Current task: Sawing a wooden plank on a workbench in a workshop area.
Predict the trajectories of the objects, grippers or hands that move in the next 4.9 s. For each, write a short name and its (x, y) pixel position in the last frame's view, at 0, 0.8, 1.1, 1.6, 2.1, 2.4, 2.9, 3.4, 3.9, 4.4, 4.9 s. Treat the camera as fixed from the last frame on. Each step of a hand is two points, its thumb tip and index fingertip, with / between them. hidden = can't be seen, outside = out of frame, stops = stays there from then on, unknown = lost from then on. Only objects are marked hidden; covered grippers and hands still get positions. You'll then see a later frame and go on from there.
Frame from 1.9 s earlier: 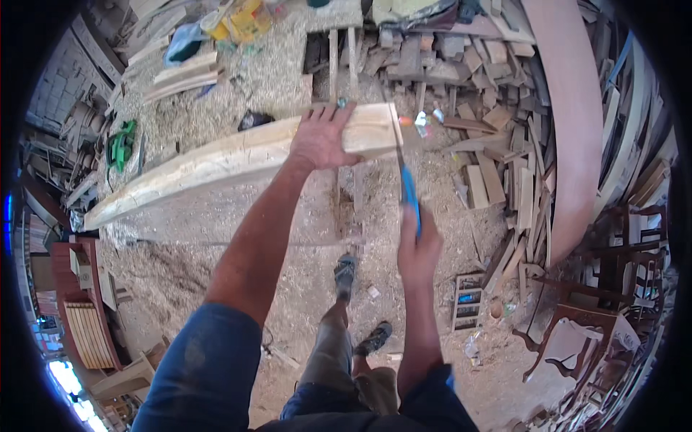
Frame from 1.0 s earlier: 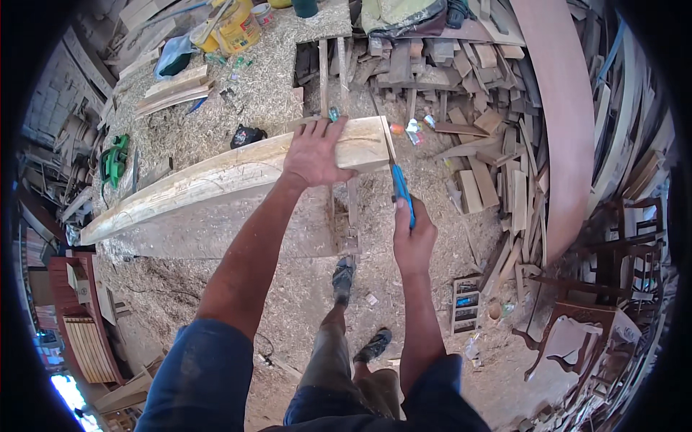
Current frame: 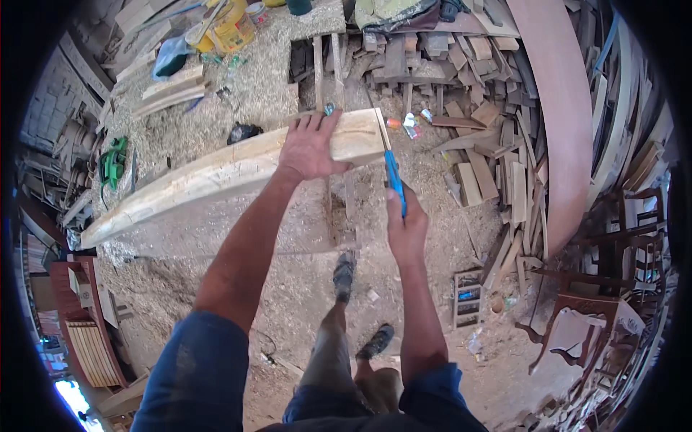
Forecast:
hand saw with blue handle: (390, 162) (393, 165) (395, 163) (392, 152) (390, 147) (408, 242) (405, 238) (406, 237) (407, 241) (405, 246) (407, 240)
right hand: (399, 206)/(399, 199) (398, 200)/(399, 192) (400, 207)/(400, 195) (407, 191)/(405, 197) (401, 182)/(402, 183) (417, 291)/(420, 274) (414, 279)/(415, 263) (415, 279)/(414, 263) (414, 285)/(413, 270) (412, 286)/(414, 269) (414, 281)/(417, 269)

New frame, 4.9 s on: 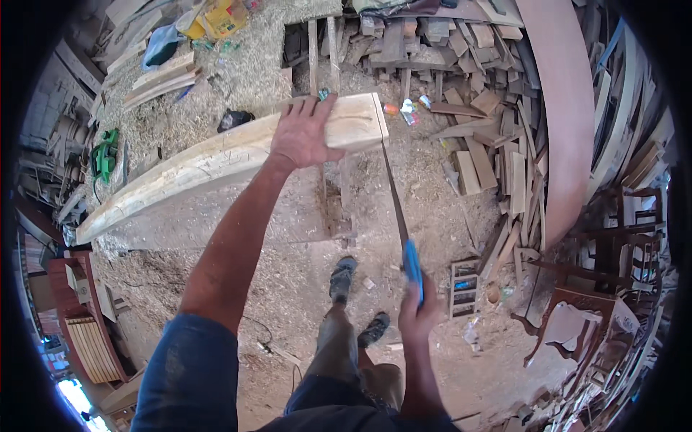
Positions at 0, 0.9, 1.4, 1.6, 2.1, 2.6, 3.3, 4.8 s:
hand saw with blue handle: (404, 231) (401, 241) (407, 233) (391, 151) (391, 145) (392, 150) (387, 124) (387, 126)
left hand: (340, 153)/(330, 95) (339, 153)/(329, 92) (342, 156)/(330, 95) (342, 155)/(330, 94) (343, 155)/(331, 95) (346, 159)/(334, 99) (349, 161)/(337, 99) (347, 169)/(338, 109)
right hand: (411, 274)/(414, 261) (409, 289)/(411, 265) (419, 285)/(420, 266) (401, 179)/(400, 178) (402, 178)/(401, 185) (407, 177)/(406, 186) (398, 160)/(402, 167) (406, 174)/(409, 188)

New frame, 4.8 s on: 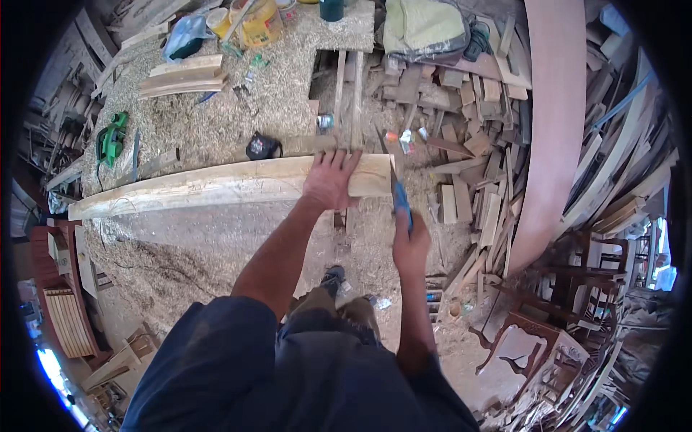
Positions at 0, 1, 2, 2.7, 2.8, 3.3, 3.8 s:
hand saw with blue handle: (397, 186) (397, 193) (396, 186) (402, 273) (399, 245) stops
left hand: (356, 208)/(358, 156) (356, 199)/(357, 148) (355, 206)/(358, 155) (356, 198)/(356, 147) (355, 199)/(357, 148) (356, 196)/(356, 145) (354, 192)/(354, 141)
right hand: (405, 228)/(404, 235) (403, 233)/(401, 238) (400, 216)/(399, 219) (405, 312)/(408, 300) (402, 275)/(405, 266) (406, 268)/(406, 263) (405, 273)/(403, 272)

